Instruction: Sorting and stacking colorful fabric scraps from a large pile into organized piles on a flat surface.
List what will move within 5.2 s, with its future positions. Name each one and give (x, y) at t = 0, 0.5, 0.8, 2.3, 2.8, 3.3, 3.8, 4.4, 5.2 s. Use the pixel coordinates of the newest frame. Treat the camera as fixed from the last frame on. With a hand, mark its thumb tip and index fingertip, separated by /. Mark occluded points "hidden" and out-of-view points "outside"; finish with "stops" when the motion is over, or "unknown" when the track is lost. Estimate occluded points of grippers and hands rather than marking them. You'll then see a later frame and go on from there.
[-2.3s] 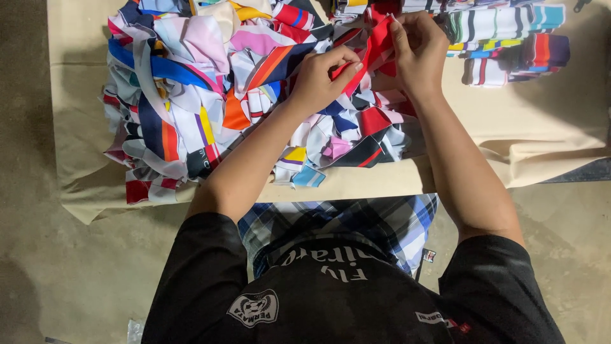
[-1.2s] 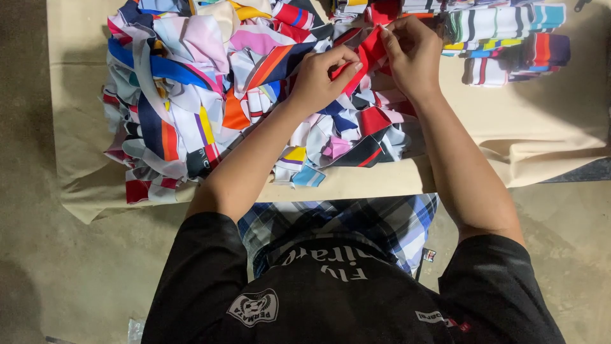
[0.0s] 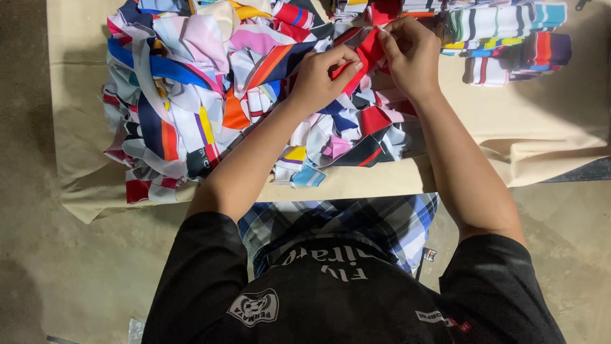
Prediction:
red fabric strip with pale backing: (367, 53) (367, 53) (367, 53) (360, 70) (388, 38) (397, 23) (391, 26) (412, 40) (362, 62)
left hand: (358, 65)/(355, 66) (359, 65)/(356, 67) (359, 65)/(356, 68) (357, 82)/(363, 54) (358, 62)/(344, 68) (336, 42)/(339, 36) (325, 42)/(328, 39) (346, 74)/(329, 79) (349, 61)/(355, 63)
right hand: (382, 33)/(384, 33) (383, 34)/(384, 34) (381, 35)/(383, 35) (370, 56)/(371, 52) (453, 1)/(446, 7) outside outside outside (382, 43)/(380, 36)

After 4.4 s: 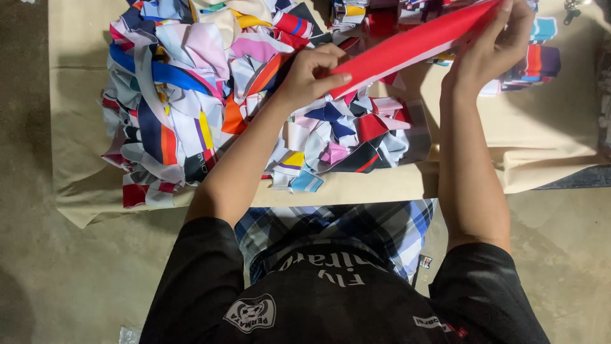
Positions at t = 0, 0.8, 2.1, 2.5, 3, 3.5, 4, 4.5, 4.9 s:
red fabric strip with pale backing: (412, 46) (362, 67) (362, 72) (367, 74) (368, 74) (370, 74) (383, 67) (378, 65) (378, 66)
left hand: (347, 78)/(329, 83) (349, 65)/(355, 67) (350, 78)/(348, 74) (351, 80)/(352, 76) (349, 75)/(359, 64) (352, 76)/(359, 55) (353, 87)/(360, 79) (354, 92)/(358, 87) (349, 91)/(354, 82)
right hand: (507, 5)/(494, 3) (383, 48)/(380, 42) (384, 74)/(372, 63) (394, 66)/(383, 56) (393, 70)/(383, 56) (403, 58)/(392, 48) (416, 38)/(414, 31) (409, 42)/(412, 19) (407, 43)/(414, 17)

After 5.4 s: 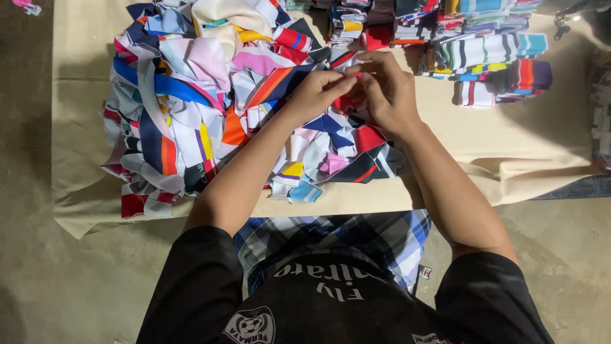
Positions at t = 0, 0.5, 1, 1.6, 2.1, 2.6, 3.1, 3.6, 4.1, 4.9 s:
red fabric strip with pale backing: (354, 93) (361, 93) (363, 92) (364, 84) (365, 86) (357, 86) stops
left hand: (350, 81)/(353, 91) (352, 103)/(357, 95) (358, 96)/(358, 96) (352, 91)/(355, 85) (354, 89)/(355, 82) (350, 87)/(349, 76) (351, 88)/(351, 72) (347, 83)/(346, 65) (341, 88)/(355, 63) (347, 90)/(349, 82)
right hand: (368, 80)/(361, 59) (373, 102)/(359, 89) (365, 100)/(365, 94) (371, 88)/(367, 78) (371, 92)/(367, 81) (371, 89)/(366, 78) (367, 92)/(359, 65) (370, 92)/(364, 72) (371, 90)/(365, 74) (366, 80)/(361, 70)

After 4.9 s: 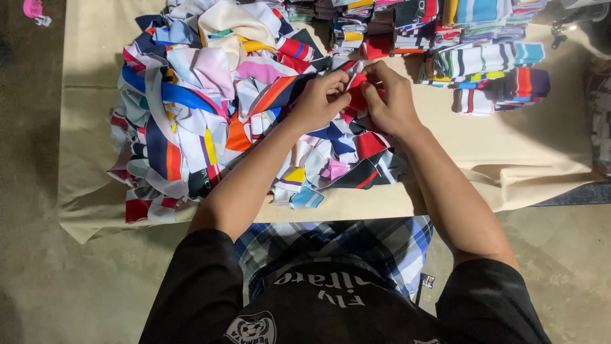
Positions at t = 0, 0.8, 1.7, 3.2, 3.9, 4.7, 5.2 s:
red fabric strip with pale backing: (356, 91) (353, 84) (355, 81) (354, 81) (364, 66) (379, 47) (384, 44)
left hand: (348, 95)/(350, 89) (346, 89)/(347, 74) (347, 89)/(348, 76) (349, 81)/(349, 86) (356, 68)/(356, 72) (372, 48)/(364, 52) (363, 54)/(377, 42)
right hand: (367, 86)/(362, 76) (354, 88)/(356, 85) (364, 86)/(352, 76) (356, 81)/(353, 80) (374, 63)/(371, 61) (401, 59)/(400, 54) (411, 58)/(409, 53)

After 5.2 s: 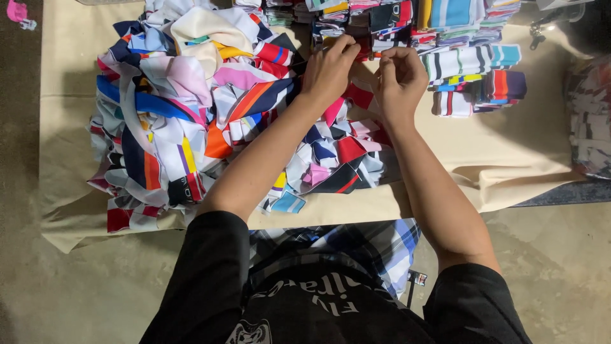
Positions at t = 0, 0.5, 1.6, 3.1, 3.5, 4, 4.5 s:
red fabric strip with pale backing: (360, 48) (362, 50) (347, 52) stops
red and white fabric strip with blue stripe: (274, 55) (274, 55) (274, 55) (304, 73) (333, 83) (323, 90) (338, 87)
left hand: (341, 58)/(353, 46) (341, 64)/(352, 56) (324, 94)/(319, 80) (299, 82)/(298, 51) (329, 82)/(332, 73) (328, 84)/(324, 81) (308, 68)/(315, 70)
right hand: (386, 62)/(383, 57) (388, 62)/(386, 58) (340, 93)/(338, 93) (359, 107)/(350, 103) (353, 93)/(348, 69) (346, 69)/(345, 87) (399, 51)/(385, 56)

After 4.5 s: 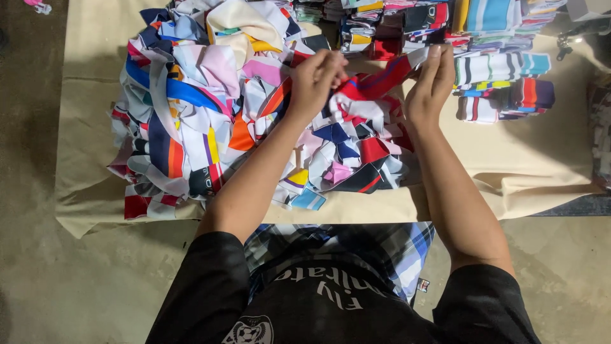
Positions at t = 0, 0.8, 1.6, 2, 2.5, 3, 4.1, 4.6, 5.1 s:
red and white fabric strip with blue stripe: (372, 84) (352, 68) (353, 95) (337, 83) (341, 82) (356, 72) (377, 51) (387, 55) (363, 68)
left hand: (341, 63)/(347, 67) (316, 47)/(323, 61) (350, 94)/(364, 67) (328, 70)/(329, 56) (333, 80)/(331, 62) (340, 75)/(341, 59) (342, 102)/(361, 77) (342, 119)/(358, 100) (345, 100)/(367, 82)
right hand: (436, 52)/(421, 56) (444, 45)/(430, 45) (404, 78)/(399, 99) (387, 114)/(393, 133) (412, 88)/(429, 44) (394, 70)/(399, 80) (391, 35)/(390, 3) (412, 5)/outside (369, 19)/(355, 18)

